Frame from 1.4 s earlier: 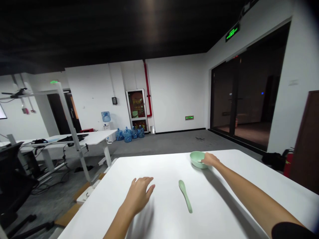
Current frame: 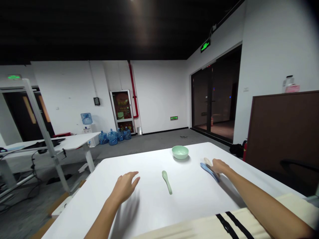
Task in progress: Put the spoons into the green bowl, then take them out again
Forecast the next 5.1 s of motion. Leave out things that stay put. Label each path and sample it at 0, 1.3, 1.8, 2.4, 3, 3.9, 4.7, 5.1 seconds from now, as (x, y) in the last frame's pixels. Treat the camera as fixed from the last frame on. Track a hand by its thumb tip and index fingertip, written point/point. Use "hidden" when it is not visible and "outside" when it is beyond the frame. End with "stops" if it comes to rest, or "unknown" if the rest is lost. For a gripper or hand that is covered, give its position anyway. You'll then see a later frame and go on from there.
blue spoon: (209, 171) (209, 171) (205, 170) (191, 174) stops
right hand: (214, 169)/(214, 167) (209, 168)/(211, 167) (208, 173)/(208, 171) (194, 177)/(196, 176) (193, 181)/(196, 179) (181, 170)/(182, 161) (185, 164)/(186, 161) (205, 162)/(209, 162)

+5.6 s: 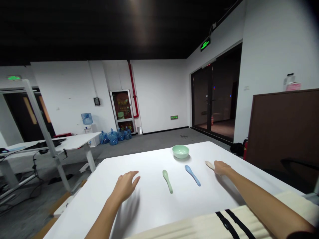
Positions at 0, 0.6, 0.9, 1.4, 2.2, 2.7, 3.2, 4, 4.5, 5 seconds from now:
beige spoon: (213, 168) (188, 149) (183, 151) (182, 153) (184, 155) (184, 155) (184, 155) (184, 155) (182, 152) (181, 152)
right hand: (217, 173)/(216, 169) (190, 151)/(191, 151) (182, 150)/(186, 150) (181, 153)/(185, 151) (188, 160)/(190, 157) (191, 165)/(192, 160) (191, 166)/(193, 160) (188, 158)/(191, 158) (183, 151)/(185, 152) (182, 153)/(183, 151)

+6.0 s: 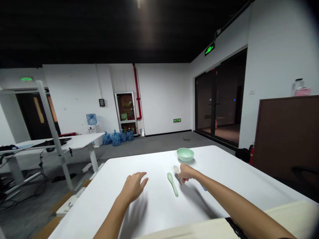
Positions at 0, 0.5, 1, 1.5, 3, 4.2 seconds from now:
green spoon: (172, 184) (172, 184) (172, 184) (172, 180) (215, 173) (216, 175)
right hand: (181, 178)/(184, 180) (184, 184)/(186, 184) (180, 178)/(184, 178) (174, 187)/(174, 182) (219, 177)/(218, 174) (201, 160)/(204, 160)

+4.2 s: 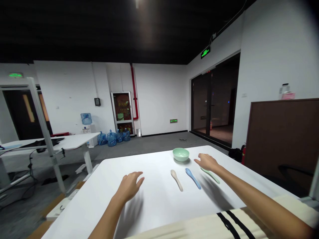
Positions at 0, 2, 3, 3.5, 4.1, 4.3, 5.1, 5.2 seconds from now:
beige spoon: (177, 180) hidden (181, 155) (182, 155) (185, 157) stops

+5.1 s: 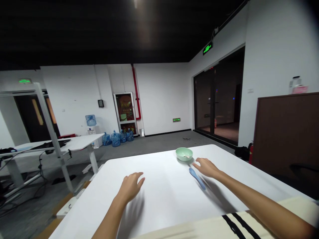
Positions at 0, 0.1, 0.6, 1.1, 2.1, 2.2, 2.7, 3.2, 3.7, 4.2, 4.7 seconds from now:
beige spoon: (188, 157) (188, 157) (185, 155) (184, 155) (184, 160) (185, 164) (189, 173) (191, 176) stops
blue spoon: (197, 178) (197, 178) (197, 178) (197, 178) (197, 178) (197, 178) (197, 178) (197, 178) (197, 178) (197, 176) (184, 171)
right hand: (193, 163)/(195, 162) (192, 158)/(194, 159) (186, 153)/(188, 154) (185, 156)/(186, 154) (188, 166)/(191, 171) (189, 170)/(192, 174) (195, 180)/(195, 182) (195, 183)/(195, 183) (192, 176)/(193, 176) (201, 180)/(200, 179) (187, 173)/(188, 175)

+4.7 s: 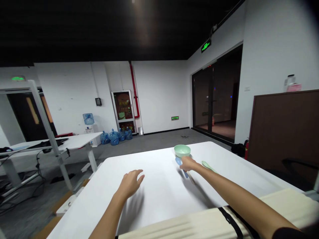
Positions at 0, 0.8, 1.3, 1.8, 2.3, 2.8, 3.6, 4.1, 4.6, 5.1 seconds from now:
beige spoon: (188, 172) (188, 172) (188, 172) (188, 172) (188, 172) (188, 172) (188, 172) (188, 172) (186, 170) (182, 147)
blue spoon: (182, 167) hidden hidden (169, 179) stops

